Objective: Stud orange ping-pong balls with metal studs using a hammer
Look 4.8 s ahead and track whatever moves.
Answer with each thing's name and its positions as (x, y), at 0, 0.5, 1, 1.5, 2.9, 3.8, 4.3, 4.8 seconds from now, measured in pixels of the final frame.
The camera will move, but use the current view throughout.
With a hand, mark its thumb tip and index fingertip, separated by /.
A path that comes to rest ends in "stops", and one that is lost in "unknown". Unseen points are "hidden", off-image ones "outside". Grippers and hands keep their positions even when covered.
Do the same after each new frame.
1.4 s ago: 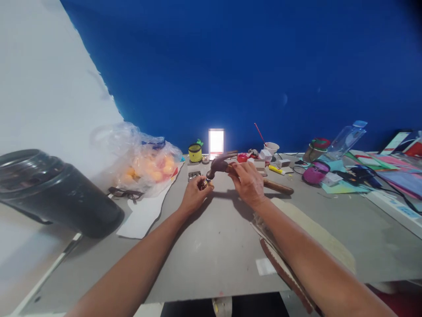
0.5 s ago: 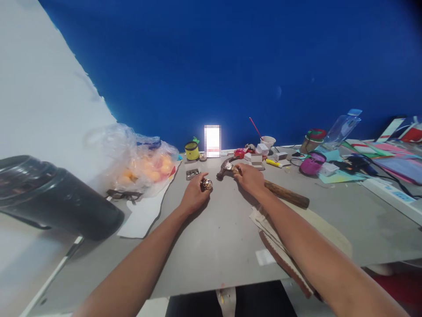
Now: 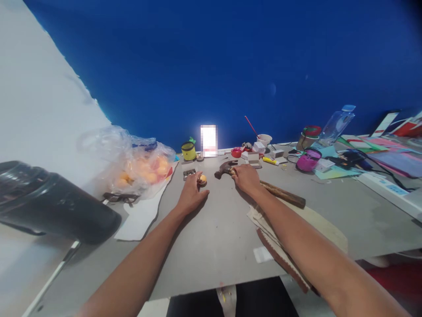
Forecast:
studded orange ping-pong ball: (202, 180) (202, 179) (213, 188) (211, 189) (208, 184) (205, 180) (207, 183) (209, 187)
left hand: (206, 190)/(204, 172) (206, 184)/(204, 174) (214, 194)/(216, 181) (215, 196)/(217, 186) (212, 190)/(214, 180) (212, 186)/(207, 174) (213, 190)/(210, 177) (216, 192)/(214, 183)
right hand: (233, 175)/(234, 173) (233, 176)/(234, 171) (225, 170)/(225, 172) (190, 171)/(190, 171) (203, 170)/(206, 169) (218, 181)/(220, 180) (216, 186)/(219, 183) (215, 190)/(217, 188)

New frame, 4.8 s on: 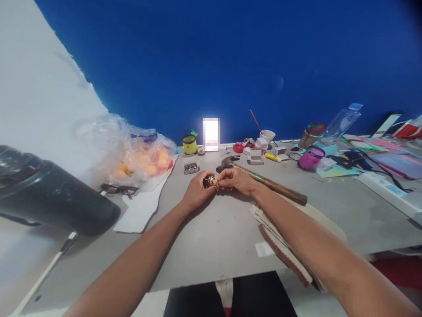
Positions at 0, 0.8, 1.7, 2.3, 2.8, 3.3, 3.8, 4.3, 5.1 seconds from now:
claw hammer with wooden handle: (258, 178) (258, 178) (258, 178) (258, 178) (258, 178) (258, 178) (258, 178) (248, 168) (260, 174)
studded orange ping-pong ball: (210, 181) (212, 183) (212, 184) (213, 184) (212, 183) (211, 182) (205, 178) stops
left hand: (218, 186)/(215, 178) (217, 188)/(217, 180) (218, 189)/(220, 184) (219, 188)/(220, 184) (215, 186)/(219, 182) (214, 186)/(216, 177) (210, 183)/(209, 173) (209, 180)/(207, 174) (208, 182)/(207, 171)
right hand: (217, 185)/(219, 183) (215, 186)/(218, 184) (215, 188)/(217, 186) (214, 188)/(218, 186) (214, 186)/(217, 184) (215, 179)/(218, 180) (235, 170)/(239, 167) (226, 163)/(224, 159) (236, 167)/(234, 162)

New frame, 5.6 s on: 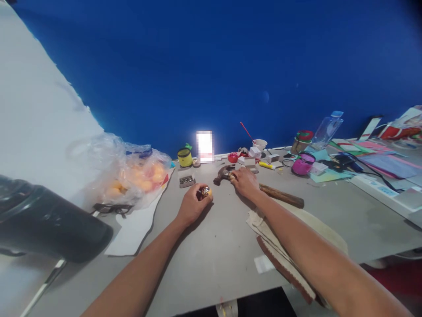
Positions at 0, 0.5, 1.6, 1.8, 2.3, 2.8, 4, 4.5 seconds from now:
left hand: (211, 196)/(208, 189) (212, 200)/(211, 193) (211, 199)/(208, 190) (210, 199)/(208, 189) (212, 198)/(209, 190) (212, 199)/(209, 193) (209, 195)/(207, 183) (210, 194)/(204, 181)
right hand: (232, 179)/(232, 178) (204, 177)/(204, 178) (182, 180)/(180, 174) (183, 179)/(181, 174) (183, 180)/(181, 177) (184, 179)/(182, 177) (218, 184)/(220, 184) (216, 187)/(219, 186)

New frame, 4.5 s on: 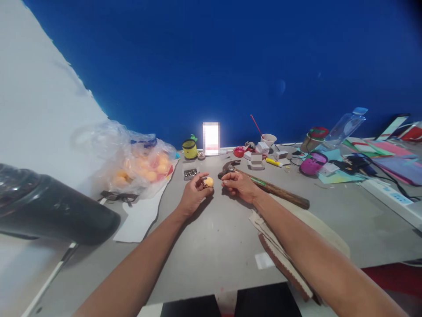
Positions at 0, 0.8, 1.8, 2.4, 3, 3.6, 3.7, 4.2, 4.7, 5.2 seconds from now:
studded orange ping-pong ball: (208, 182) (208, 178) (209, 185) (212, 186) (213, 188) stops
small metal stud: (222, 181) (223, 181) (219, 184) (218, 186) (218, 186) stops
left hand: (215, 189)/(209, 175) (210, 182)/(211, 176) (216, 192)/(213, 177) (218, 194)/(217, 180) (220, 194)/(219, 182) (219, 196)/(218, 184) (219, 196)/(219, 183) (219, 193)/(218, 187) stops
right hand: (221, 183)/(223, 180) (222, 184)/(224, 182) (218, 186)/(221, 184) (217, 187)/(220, 186) (217, 189)/(220, 187) (217, 191)/(220, 188) (217, 191)/(219, 189) (215, 193)/(219, 191) stops

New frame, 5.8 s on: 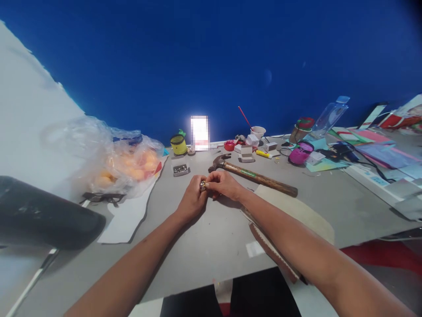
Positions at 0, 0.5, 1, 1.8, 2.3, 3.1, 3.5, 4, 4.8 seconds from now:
claw hammer with wooden handle: (250, 175) (250, 176) (239, 167) (239, 170) (247, 171) (247, 183) stops
studded orange ping-pong ball: (203, 186) (197, 180) (190, 178) (191, 181) (192, 177) (199, 187) (195, 185) (195, 184) (193, 178)
left hand: (208, 187)/(208, 185) (203, 186)/(201, 174) (197, 182)/(194, 173) (199, 183)/(196, 175) (199, 183)/(196, 171) (203, 187)/(207, 185) (200, 185)/(203, 188) (204, 184)/(204, 183) (203, 184)/(199, 174)
right hand: (201, 187)/(207, 185) (228, 169)/(234, 166) (220, 165)/(220, 156) (217, 164)/(216, 158) (223, 165)/(222, 157) (221, 164)/(221, 164) (180, 167)/(181, 168) (177, 171)/(176, 167) (199, 168)/(202, 169)

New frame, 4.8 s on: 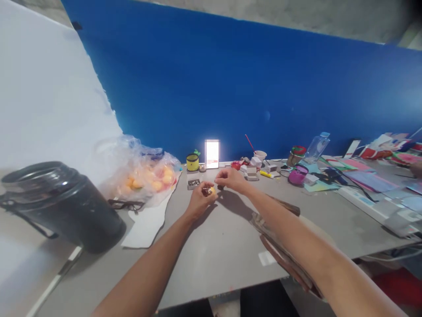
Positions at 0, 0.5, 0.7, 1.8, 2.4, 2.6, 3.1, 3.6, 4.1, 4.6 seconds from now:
claw hammer with wooden handle: (264, 195) (264, 195) (264, 195) (264, 195) (264, 195) (264, 195) (264, 195) (257, 193) (251, 183) (251, 181)
studded orange ping-pong ball: (209, 190) (212, 189) (211, 192) (214, 196) (214, 197) (214, 197) (215, 198) (211, 193) (205, 191) (204, 191)
small metal stud: (215, 181) (226, 185) (226, 186) (219, 194) (219, 194) (218, 195) (218, 196) hidden hidden hidden
left hand: (218, 196)/(213, 187) (220, 196)/(216, 184) (219, 197)/(215, 186) (221, 200)/(219, 194) (218, 201)/(218, 194) (217, 202)/(218, 197) (216, 203)/(218, 199) (218, 198)/(215, 189) (212, 194)/(210, 189) (213, 193)/(210, 190)
right hand: (214, 181)/(216, 183) (224, 184)/(229, 186) (224, 184)/(228, 187) (219, 195)/(221, 196) (217, 196)/(220, 197) (216, 198)/(220, 197) (215, 200)/(219, 199) (234, 186)/(238, 184) (230, 180)/(231, 173) (228, 179)/(226, 173)

